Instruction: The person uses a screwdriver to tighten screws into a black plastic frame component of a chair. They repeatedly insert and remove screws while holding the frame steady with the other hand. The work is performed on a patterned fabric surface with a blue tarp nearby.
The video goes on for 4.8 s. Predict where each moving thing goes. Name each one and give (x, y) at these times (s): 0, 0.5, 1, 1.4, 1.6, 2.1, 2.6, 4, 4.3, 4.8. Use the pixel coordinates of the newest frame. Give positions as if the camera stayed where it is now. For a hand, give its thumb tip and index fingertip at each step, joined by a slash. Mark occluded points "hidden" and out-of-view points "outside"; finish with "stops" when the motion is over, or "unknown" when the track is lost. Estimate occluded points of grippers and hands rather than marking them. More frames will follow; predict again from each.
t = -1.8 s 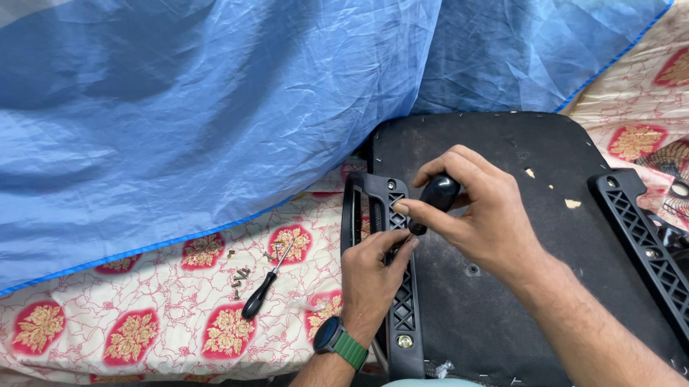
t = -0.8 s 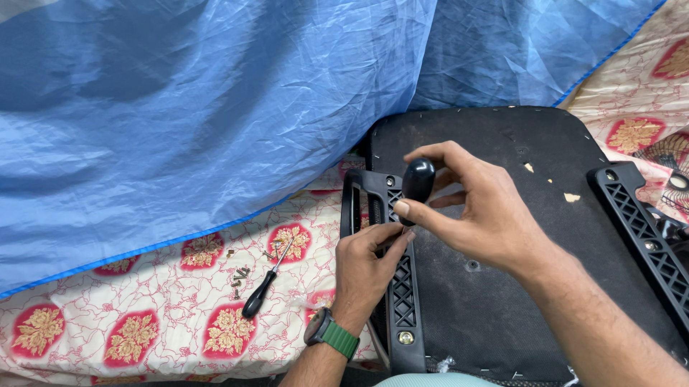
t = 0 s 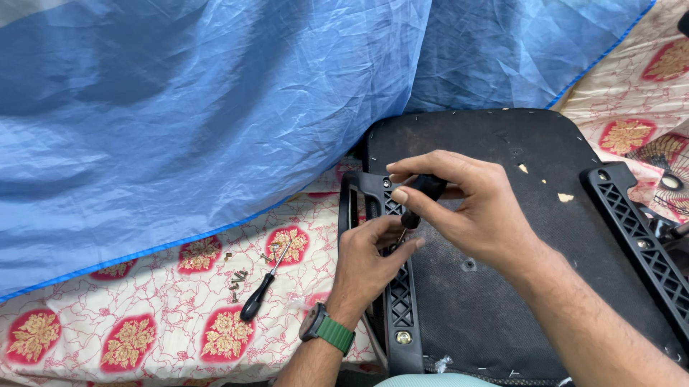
left hand: (419, 242)/(409, 227) (411, 235)/(406, 226) (407, 236)/(399, 230) (408, 237)/(400, 227) (405, 237)/(401, 228) (413, 239)/(410, 228) (414, 235)/(408, 219) (414, 257)/(380, 221) (408, 263)/(398, 271) (411, 260)/(409, 266)
right hand: (401, 196)/(394, 169) (405, 193)/(416, 160) (397, 199)/(394, 162) (397, 195)/(391, 161) (418, 197)/(394, 158) (407, 204)/(403, 183) (407, 195)/(394, 164) (398, 196)/(403, 167) (413, 198)/(392, 161) (394, 196)/(389, 152)

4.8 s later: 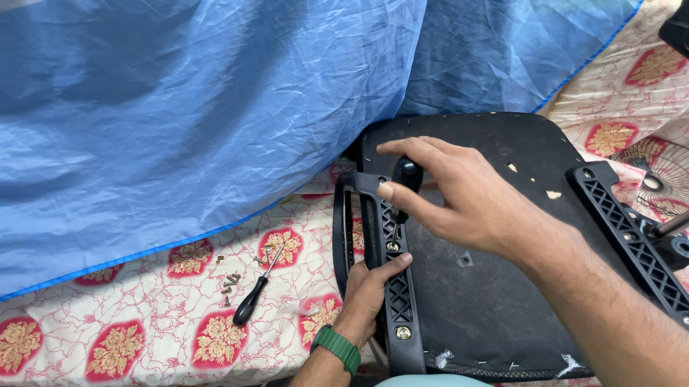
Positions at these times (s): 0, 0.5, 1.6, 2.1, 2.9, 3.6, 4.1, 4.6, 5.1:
right hand: (390, 192)/(384, 150) (405, 184)/(382, 134) (396, 183)/(378, 135) (384, 203)/(372, 174) (389, 199)/(385, 176) (397, 211)/(375, 171) (379, 204)/(372, 185) (400, 201)/(392, 178) (412, 207)/(376, 193)

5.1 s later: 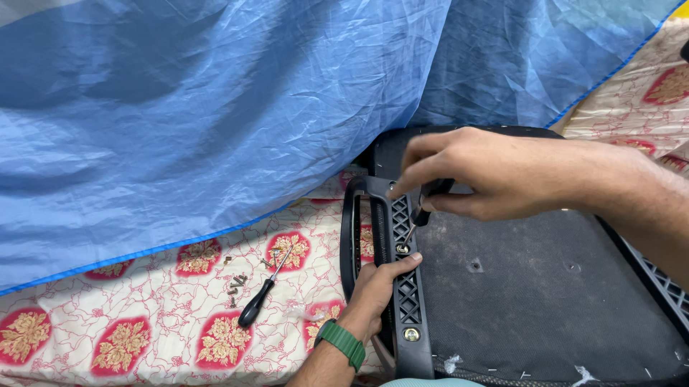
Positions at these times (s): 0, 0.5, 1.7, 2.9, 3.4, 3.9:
large black-handled screwdriver: (425, 203) (425, 218) (425, 197) (427, 198) (428, 223) (445, 215)
left hand: (416, 258)/(420, 272) (432, 254)/(361, 200) (430, 246)/(407, 198) (414, 255)/(380, 244) (418, 257)/(419, 268) (417, 257)/(420, 267)
right hand: (426, 211)/(392, 196) (453, 201)/(419, 210) (443, 206)/(419, 191) (415, 206)/(415, 177) (434, 215)/(440, 202) (471, 206)/(435, 202)

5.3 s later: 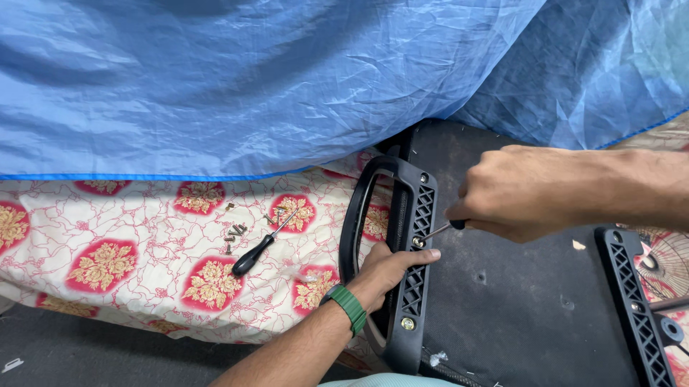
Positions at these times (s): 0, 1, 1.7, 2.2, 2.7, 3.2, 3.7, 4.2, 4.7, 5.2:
large black-handled screwdriver: (460, 221) (470, 213) (461, 224) (472, 231) (468, 224) (463, 224) (481, 222) (468, 223) (470, 216) (467, 207)
right hand: (473, 226)/(470, 216) (469, 217)/(470, 207) (476, 224)/(456, 217) (506, 238)/(462, 220) (474, 205)/(478, 207) (494, 226)/(467, 210) (483, 249)/(460, 208) (462, 200)/(500, 216) (510, 223)/(465, 208) (453, 214)/(490, 194)

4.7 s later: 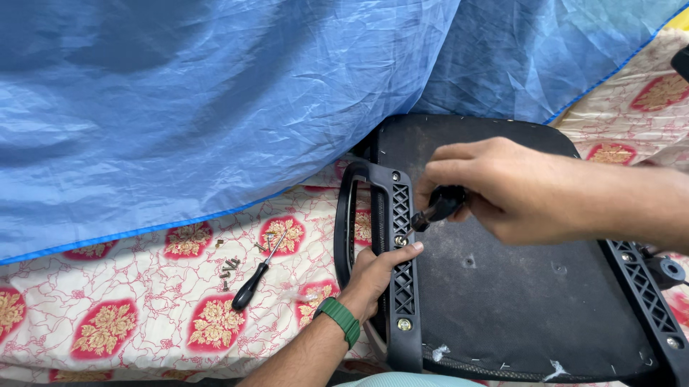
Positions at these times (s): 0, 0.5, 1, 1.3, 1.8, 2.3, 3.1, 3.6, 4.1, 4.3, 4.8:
large black-handled screwdriver: (435, 210) (430, 202) (441, 198) (440, 201) (438, 200) (430, 215) (436, 200) (436, 193) (443, 198) (464, 188) (488, 192)
left hand: (415, 250)/(410, 258) (416, 251)/(410, 258) (414, 249)/(404, 257) (416, 250)/(410, 258) (416, 250)/(410, 253) (415, 249)/(409, 257) (417, 247)/(408, 258) (418, 248)/(409, 261) (414, 253)/(389, 255) (411, 255)/(392, 255) (406, 249)/(400, 244)
right hand: (474, 209)/(429, 203) (418, 211)/(450, 183) (446, 190)/(425, 159) (432, 182)/(456, 180) (431, 214)/(425, 189) (433, 227)/(417, 219) (439, 212)/(433, 186) (420, 194)/(423, 171) (437, 179)/(458, 173) (470, 163)/(486, 158) (528, 164)/(516, 183)

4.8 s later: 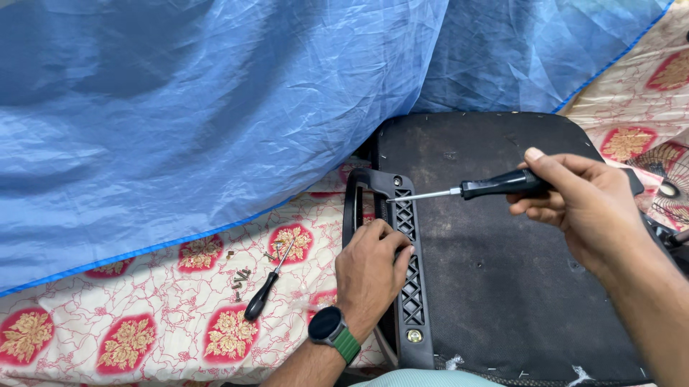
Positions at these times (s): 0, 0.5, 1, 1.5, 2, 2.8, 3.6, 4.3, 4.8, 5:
large black-handled screwdriver: (495, 186) (512, 203) (505, 204) (506, 202) (473, 192) (443, 193) (435, 189) (429, 183) (440, 190) (449, 188)
brass-coloured screw: (408, 245) (407, 245) (408, 245) (408, 245) (408, 246) hidden hidden hidden hidden (429, 243)
left hand: (413, 250)/(407, 245) (411, 251)/(404, 243) (413, 236)/(395, 238) (405, 246)/(395, 239) (406, 230)/(416, 224) (413, 240)/(419, 228) (418, 236)/(416, 225) (422, 227)/(411, 221) (426, 233)/(420, 223) (426, 227)/(418, 219)
right hand: (535, 154)/(524, 174) (537, 179)/(545, 170) (524, 181)/(533, 174) (528, 175)/(538, 168) (491, 178)/(494, 152) (454, 197)/(446, 149) (423, 201)/(427, 143) (440, 175)/(438, 133) (438, 184)/(435, 146) (457, 181)/(435, 147)

